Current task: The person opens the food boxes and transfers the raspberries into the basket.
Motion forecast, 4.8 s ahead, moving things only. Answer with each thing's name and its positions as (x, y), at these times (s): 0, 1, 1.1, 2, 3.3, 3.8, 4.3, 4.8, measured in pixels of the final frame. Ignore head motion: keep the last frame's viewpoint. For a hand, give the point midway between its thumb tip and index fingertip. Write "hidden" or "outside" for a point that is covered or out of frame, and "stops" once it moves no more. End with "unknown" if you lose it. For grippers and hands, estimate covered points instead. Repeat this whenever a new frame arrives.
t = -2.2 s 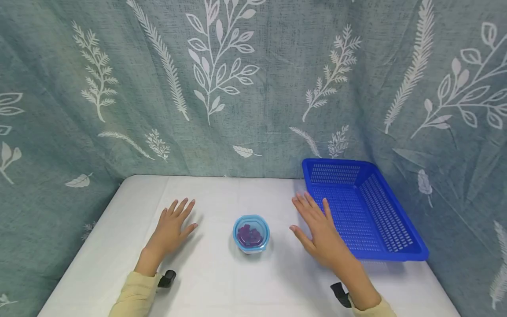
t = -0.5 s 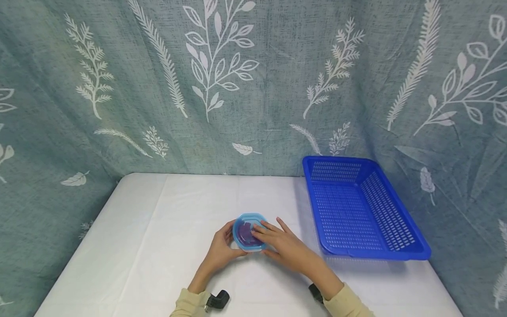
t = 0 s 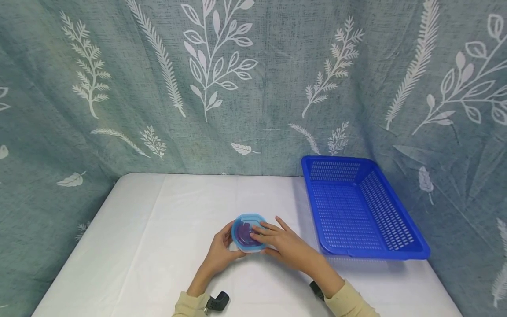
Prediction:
round blue plastic lid: (250, 232) (249, 231) (249, 231) (247, 217) (254, 189) (254, 186) (253, 192) (254, 193)
right hand: (263, 240) (261, 238) (261, 238) (260, 219) (268, 187) (266, 182) (265, 186) (269, 188)

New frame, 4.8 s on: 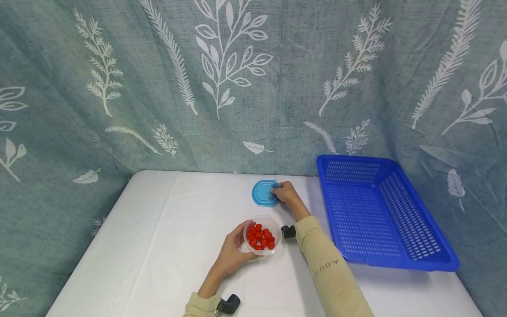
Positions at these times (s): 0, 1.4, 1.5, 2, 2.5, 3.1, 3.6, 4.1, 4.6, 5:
right hand: (281, 187) (275, 182) (273, 183) (268, 198) (271, 219) (272, 231) (273, 233) (270, 231) stops

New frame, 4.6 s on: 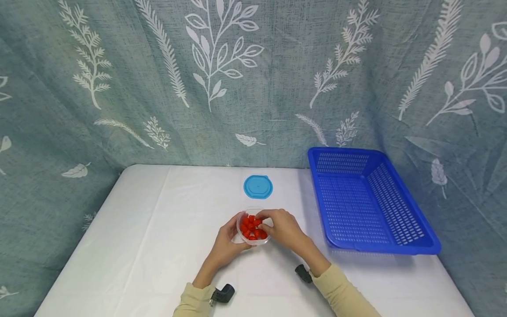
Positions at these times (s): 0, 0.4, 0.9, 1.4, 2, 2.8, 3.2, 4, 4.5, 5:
red raspberry: hidden (258, 222) (259, 220) (286, 197) (322, 158) (325, 169) (326, 178) (323, 181) (319, 176) (319, 176)
right hand: (263, 221) (262, 220) (264, 219) (289, 199) (323, 159) (327, 170) (329, 178) (329, 180) (327, 168) (307, 142)

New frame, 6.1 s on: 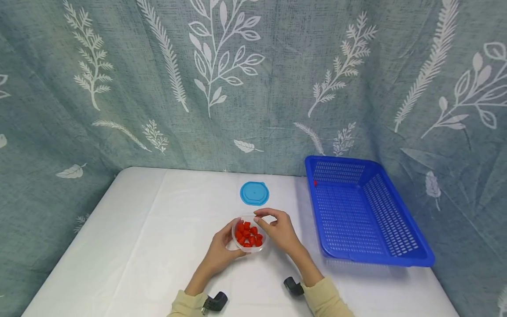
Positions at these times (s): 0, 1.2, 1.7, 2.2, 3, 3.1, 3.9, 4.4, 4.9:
red raspberry: hidden hidden hidden hidden (252, 232) (254, 231) (264, 228) (281, 221) (308, 196)
right hand: (260, 215) (253, 234) (255, 237) (254, 231) (258, 229) (260, 228) (268, 226) (284, 221) (311, 197)

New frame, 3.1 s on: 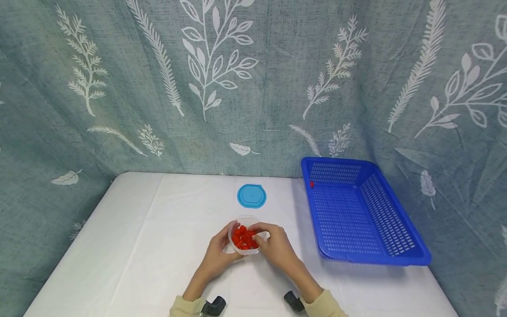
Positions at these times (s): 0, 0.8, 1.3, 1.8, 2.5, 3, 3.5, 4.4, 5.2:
red raspberry: (251, 233) (261, 231) (277, 224) (306, 198) (321, 173) (321, 172) (323, 178) (319, 187) (317, 188)
right hand: (257, 231) (265, 228) (280, 223) (307, 198) (321, 172) (323, 172) (326, 178) (321, 188) (321, 181)

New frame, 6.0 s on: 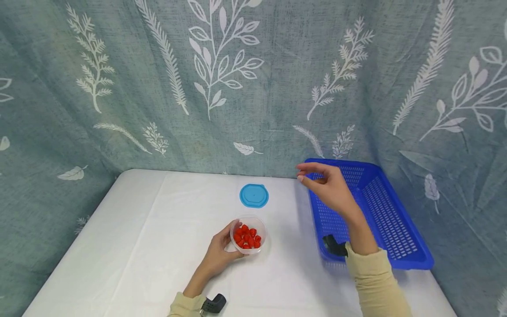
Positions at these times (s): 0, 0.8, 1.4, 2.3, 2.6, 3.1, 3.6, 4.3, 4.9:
red raspberry: hidden hidden hidden (249, 236) (249, 234) (252, 233) (255, 233) (275, 219) (328, 171)
right hand: (301, 173) (258, 229) (257, 238) (255, 236) (253, 234) (256, 231) (260, 232) (278, 220) (328, 173)

